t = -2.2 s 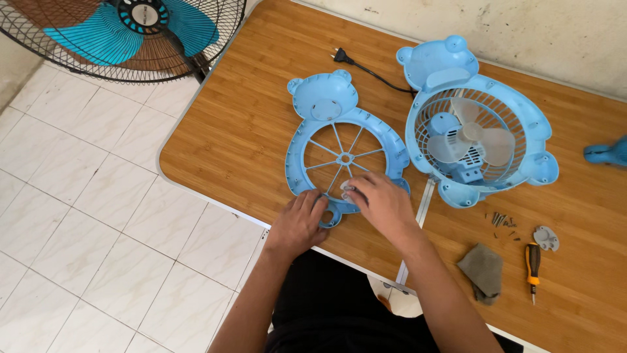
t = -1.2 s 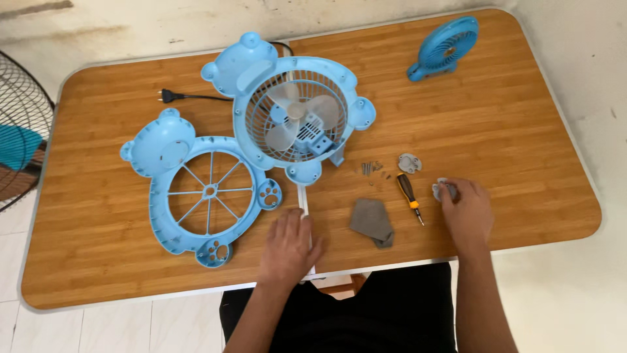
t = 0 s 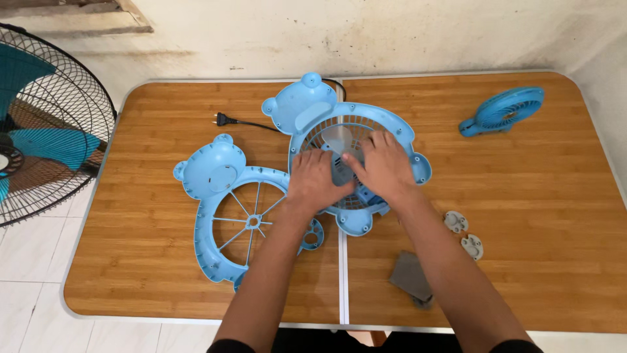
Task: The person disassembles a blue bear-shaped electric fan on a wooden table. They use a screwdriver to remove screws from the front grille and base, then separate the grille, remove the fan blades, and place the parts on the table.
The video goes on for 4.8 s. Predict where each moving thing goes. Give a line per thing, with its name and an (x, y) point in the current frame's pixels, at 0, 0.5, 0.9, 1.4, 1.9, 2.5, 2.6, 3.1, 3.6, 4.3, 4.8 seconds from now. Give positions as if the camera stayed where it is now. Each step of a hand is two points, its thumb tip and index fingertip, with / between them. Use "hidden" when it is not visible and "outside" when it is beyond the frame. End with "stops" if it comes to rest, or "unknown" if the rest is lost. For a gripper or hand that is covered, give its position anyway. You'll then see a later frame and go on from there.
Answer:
translucent three-blade fan propeller: (347, 157) (347, 153) (346, 149) (335, 153) (313, 171) (248, 241) (239, 249) (220, 265) (281, 258) (477, 202) (465, 187)
left hand: (349, 183)/(330, 159) (368, 177)/(338, 158) (361, 167)/(337, 159) (346, 172)/(327, 164) (323, 193)/(303, 177) (252, 258)/(231, 243) (242, 264)/(220, 252) (225, 275)/(200, 269) (279, 274)/(258, 260) (395, 269)/(390, 249) (439, 238)/(435, 216)
right hand: (344, 157)/(362, 142) (341, 151)/(363, 165) (338, 146)/(359, 154) (326, 147)/(345, 157) (303, 176)/(321, 171) (251, 237)/(259, 220) (259, 236)/(258, 222) (271, 253)/(277, 234) (325, 251)/(313, 235) (486, 219)/(489, 208) (475, 199)/(480, 191)

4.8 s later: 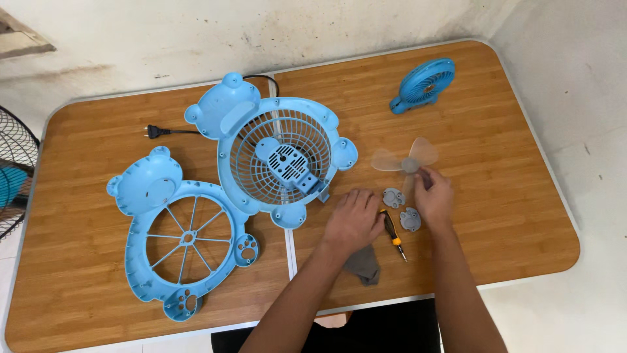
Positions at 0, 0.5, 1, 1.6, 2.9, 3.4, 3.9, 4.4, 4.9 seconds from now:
blue bear fan body with motor: (280, 154) (280, 154) (290, 158) (163, 198) (23, 283) (27, 274) stops
blue bear-shaped front grille: (188, 237) (188, 237) (188, 237) (188, 237) (188, 237) (188, 237) (189, 239) (213, 240) (197, 239)
black power cord with plug: (180, 131) (180, 131) (180, 131) (180, 131) (180, 131) (180, 131) (180, 131) (180, 131) (249, 164)
left hand: (382, 218)/(376, 198) (275, 204)/(240, 185) (259, 198)/(240, 194) (126, 271)/(76, 264) outside (109, 337)/(75, 326) (202, 301)/(189, 283) (201, 268)/(185, 251) (170, 225)/(169, 216)
right hand: (417, 176)/(422, 167) (374, 152)/(384, 141) (337, 149)/(347, 122) (239, 176)/(247, 142) (91, 256)/(93, 226) (115, 255)/(118, 234) (246, 222)/(249, 205) (273, 210)/(272, 193) (263, 190)/(264, 182)

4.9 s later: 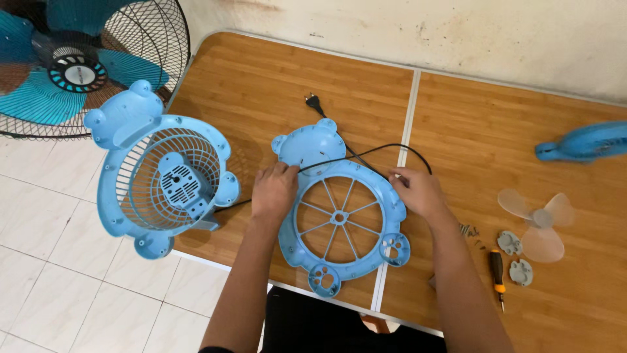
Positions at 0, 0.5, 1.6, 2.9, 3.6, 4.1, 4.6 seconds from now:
gray plastic paw insert: (521, 273) (521, 273) (521, 273) (523, 245) (491, 229) (420, 234) (425, 239)
black power cord with plug: (384, 147) (389, 105) (253, 104) stops
gray cloth: (433, 281) (433, 281) (433, 281) (433, 281) (433, 281) (449, 260) (448, 256)
left hand: (294, 178)/(295, 170) (251, 152)/(251, 137) (322, 242)/(310, 201) (437, 266)/(439, 236) (446, 255)/(440, 229) (419, 236)/(419, 225) (425, 238)/(424, 223)
right hand: (392, 178)/(392, 171) (392, 84)/(388, 85) (325, 151)/(331, 128) (528, 258)/(540, 243) (491, 252)/(503, 242) (446, 268)/(466, 244) (447, 273)/(458, 248)

